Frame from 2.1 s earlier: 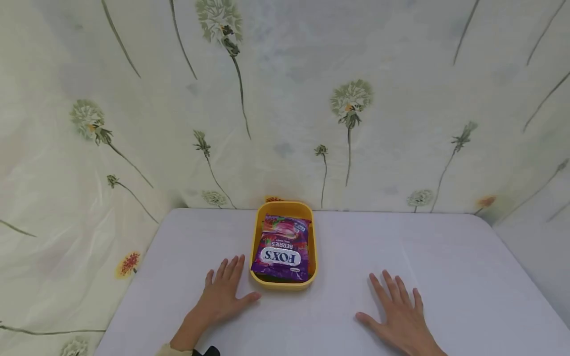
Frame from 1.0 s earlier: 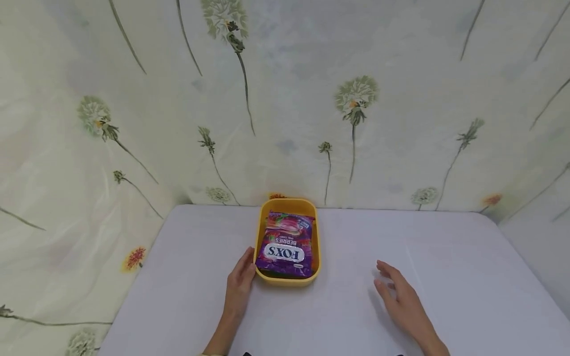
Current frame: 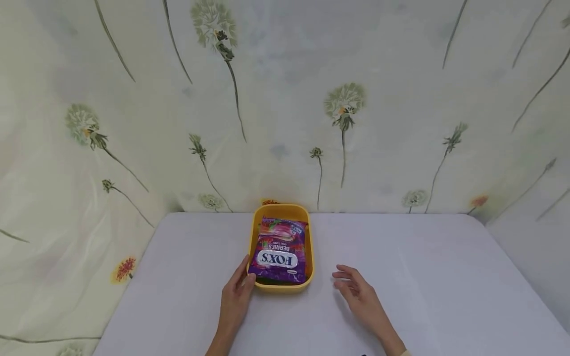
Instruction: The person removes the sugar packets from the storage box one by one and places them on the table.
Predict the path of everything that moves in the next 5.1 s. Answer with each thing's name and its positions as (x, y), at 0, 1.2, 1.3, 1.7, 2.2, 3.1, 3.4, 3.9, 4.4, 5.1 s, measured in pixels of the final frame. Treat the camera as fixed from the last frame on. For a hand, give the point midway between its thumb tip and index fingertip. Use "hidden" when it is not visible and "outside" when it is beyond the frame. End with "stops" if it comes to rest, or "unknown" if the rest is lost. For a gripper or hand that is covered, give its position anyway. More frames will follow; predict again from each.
right hand: (345, 269) (326, 255) (324, 255) (315, 257) (308, 254) (304, 246) (304, 247) (304, 247) (299, 243) (298, 239)

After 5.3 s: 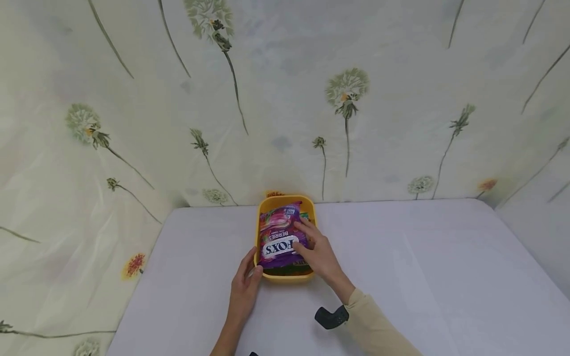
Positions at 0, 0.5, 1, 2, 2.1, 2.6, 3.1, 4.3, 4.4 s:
purple Fox's Berries candy packet: (281, 237) (285, 237) (287, 234) (298, 229) (299, 230) (305, 231) (311, 231) (331, 230) (332, 230)
right hand: (304, 230) (307, 229) (311, 227) (322, 224) (324, 225) (331, 226) (338, 226) (358, 226) (359, 227)

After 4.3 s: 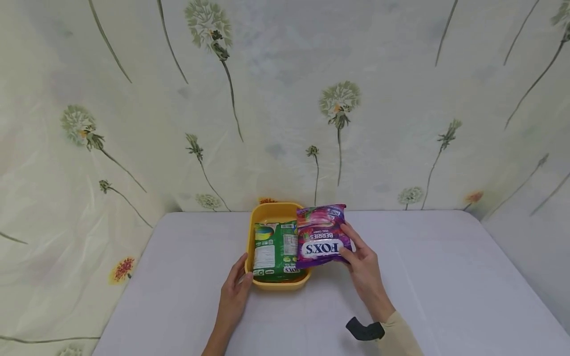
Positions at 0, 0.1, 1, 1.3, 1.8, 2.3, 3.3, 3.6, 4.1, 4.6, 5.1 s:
purple Fox's Berries candy packet: (322, 236) (324, 237) (332, 241) (338, 242) (344, 246) (342, 252) stops
right hand: (349, 234) (350, 234) (359, 237) (364, 238) (369, 242) (366, 247) (367, 248) (366, 249) (365, 251) (365, 247) (357, 240)

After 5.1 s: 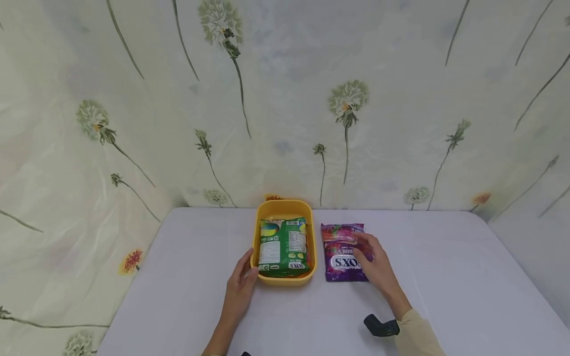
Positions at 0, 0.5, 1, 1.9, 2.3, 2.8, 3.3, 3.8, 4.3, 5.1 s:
right hand: (362, 239) (352, 237) (340, 239) (324, 243) (319, 245) (308, 253) (302, 252) (298, 244) (297, 242) (297, 239)

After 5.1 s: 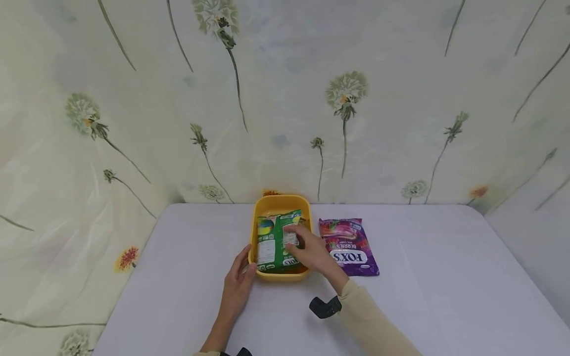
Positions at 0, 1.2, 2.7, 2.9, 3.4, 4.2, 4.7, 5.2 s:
green Fox's candy packet: (280, 240) (281, 238) (302, 230) (307, 230) (312, 229) (322, 229) (326, 229) (333, 229)
right hand: (295, 235) (299, 232) (324, 222) (328, 222) (334, 221) (345, 220) (349, 220) (355, 221)

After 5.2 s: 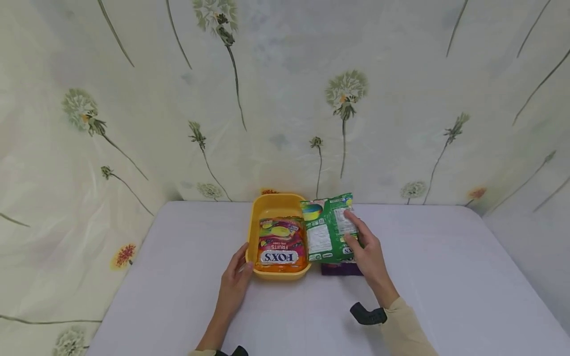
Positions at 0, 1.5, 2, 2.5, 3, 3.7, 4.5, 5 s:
green Fox's candy packet: (330, 229) (357, 234) (367, 237) (373, 238) (380, 241) (388, 241) (392, 243) (394, 244)
right hand: (354, 221) (379, 226) (388, 229) (394, 230) (402, 232) (410, 231) (416, 232) (418, 231)

